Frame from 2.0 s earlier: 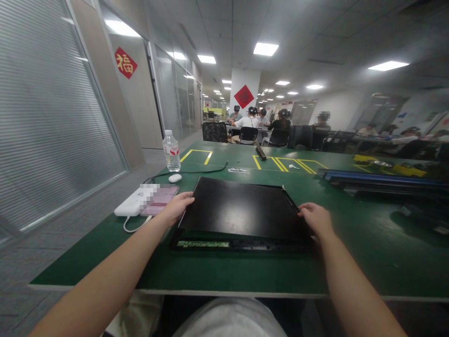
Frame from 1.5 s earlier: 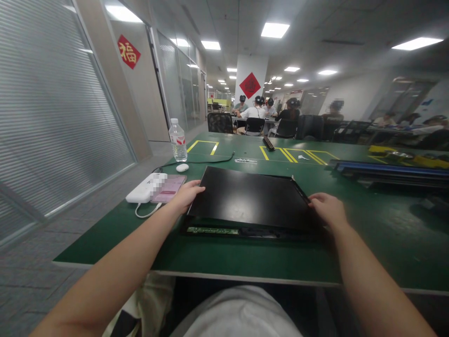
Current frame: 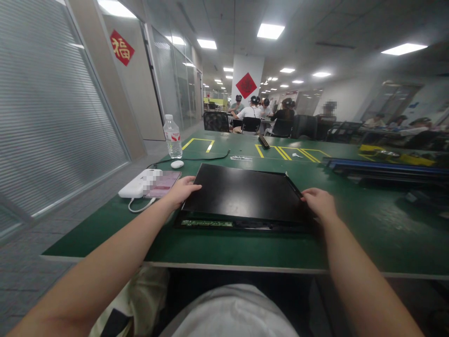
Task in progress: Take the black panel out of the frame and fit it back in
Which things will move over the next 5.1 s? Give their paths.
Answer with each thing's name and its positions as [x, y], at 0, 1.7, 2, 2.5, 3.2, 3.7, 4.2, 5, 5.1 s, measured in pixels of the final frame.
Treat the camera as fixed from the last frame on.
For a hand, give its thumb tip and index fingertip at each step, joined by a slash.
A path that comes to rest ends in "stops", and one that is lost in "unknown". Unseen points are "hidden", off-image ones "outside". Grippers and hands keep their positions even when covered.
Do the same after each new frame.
left hand: [205, 187]/[202, 180] [207, 189]/[205, 183] [206, 191]/[205, 189] [198, 187]/[199, 188] [193, 192]/[202, 190] [193, 192]/[201, 190] stops

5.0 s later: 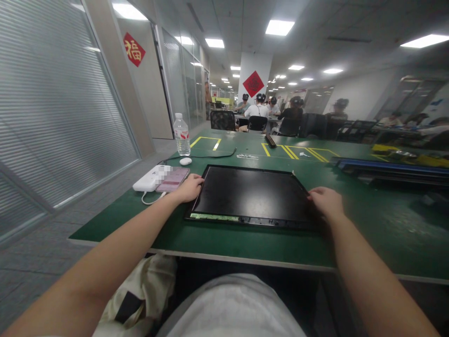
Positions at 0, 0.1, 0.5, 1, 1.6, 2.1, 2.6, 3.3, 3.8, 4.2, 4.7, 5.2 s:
left hand: [201, 187]/[207, 184] [201, 186]/[207, 183] [202, 186]/[207, 182] [207, 210]/[214, 193] [205, 212]/[216, 193] [205, 211]/[217, 195] [206, 210]/[216, 196] [198, 190]/[208, 187] stops

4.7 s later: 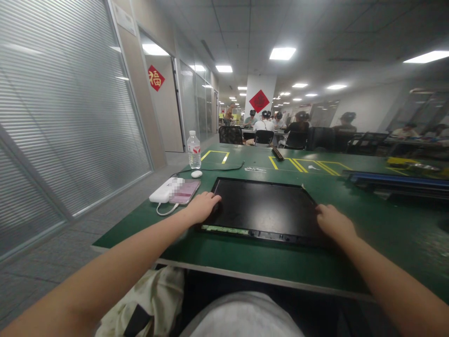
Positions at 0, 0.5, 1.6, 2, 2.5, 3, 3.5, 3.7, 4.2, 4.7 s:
black flat rectangular panel: [261, 205] [261, 206] [260, 208] [260, 204] [260, 204] [261, 202] [261, 201] [261, 199] [263, 193] [269, 188]
left hand: [211, 203]/[219, 202] [209, 205]/[219, 203] [206, 203]/[215, 192] [210, 198]/[218, 190] [210, 199]/[217, 187] [219, 194]/[215, 186] [221, 195]/[221, 188] [221, 193]/[221, 184] [221, 189]/[223, 176] [218, 187]/[221, 176]
right hand: [321, 213]/[315, 211] [321, 213]/[316, 211] [328, 222]/[319, 218] [320, 212]/[317, 204] [323, 217]/[317, 207] [323, 216]/[317, 208] [323, 216]/[316, 209] [323, 216]/[316, 208] [319, 209]/[316, 209] [332, 199]/[329, 196]

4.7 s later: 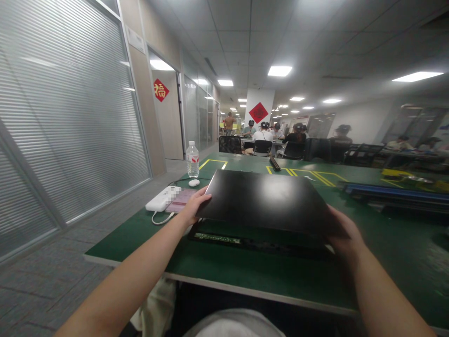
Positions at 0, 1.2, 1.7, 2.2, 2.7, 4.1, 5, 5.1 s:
black flat rectangular panel: [264, 198] [337, 207] [332, 207] [333, 207] hidden [258, 200] [254, 202] [254, 202]
left hand: [214, 197]/[217, 185] [206, 213]/[215, 207] [206, 213]/[216, 208] [206, 215]/[216, 207] [212, 208]/[215, 202] [210, 196]/[212, 186] stops
right hand: [325, 211]/[322, 207] [363, 222]/[372, 224] [345, 221]/[356, 220] [343, 217]/[351, 218] unknown

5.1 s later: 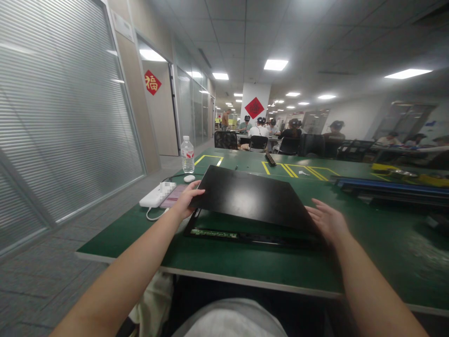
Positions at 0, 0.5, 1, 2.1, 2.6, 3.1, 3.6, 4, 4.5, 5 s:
left hand: [206, 192]/[204, 182] [205, 198]/[203, 187] [206, 198]/[204, 189] [207, 200]/[205, 191] [207, 200]/[205, 191] [209, 200]/[208, 192] [212, 202]/[210, 193] stops
right hand: [315, 208]/[313, 200] [315, 208]/[314, 200] [311, 209]/[311, 200] [312, 207]/[309, 202] [312, 207]/[308, 203] [313, 207]/[309, 204] [312, 208]/[309, 205] [311, 208]/[308, 207] [310, 208]/[307, 208] [308, 211]/[305, 210]

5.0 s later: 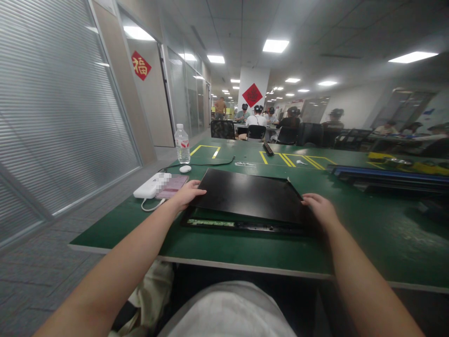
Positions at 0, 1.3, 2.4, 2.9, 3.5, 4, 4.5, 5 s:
left hand: [209, 193]/[205, 184] [209, 195]/[205, 186] [207, 189]/[204, 185] [206, 191]/[203, 188] [205, 197]/[203, 196] [205, 198]/[203, 196] [205, 198]/[207, 191] [209, 201]/[209, 190]

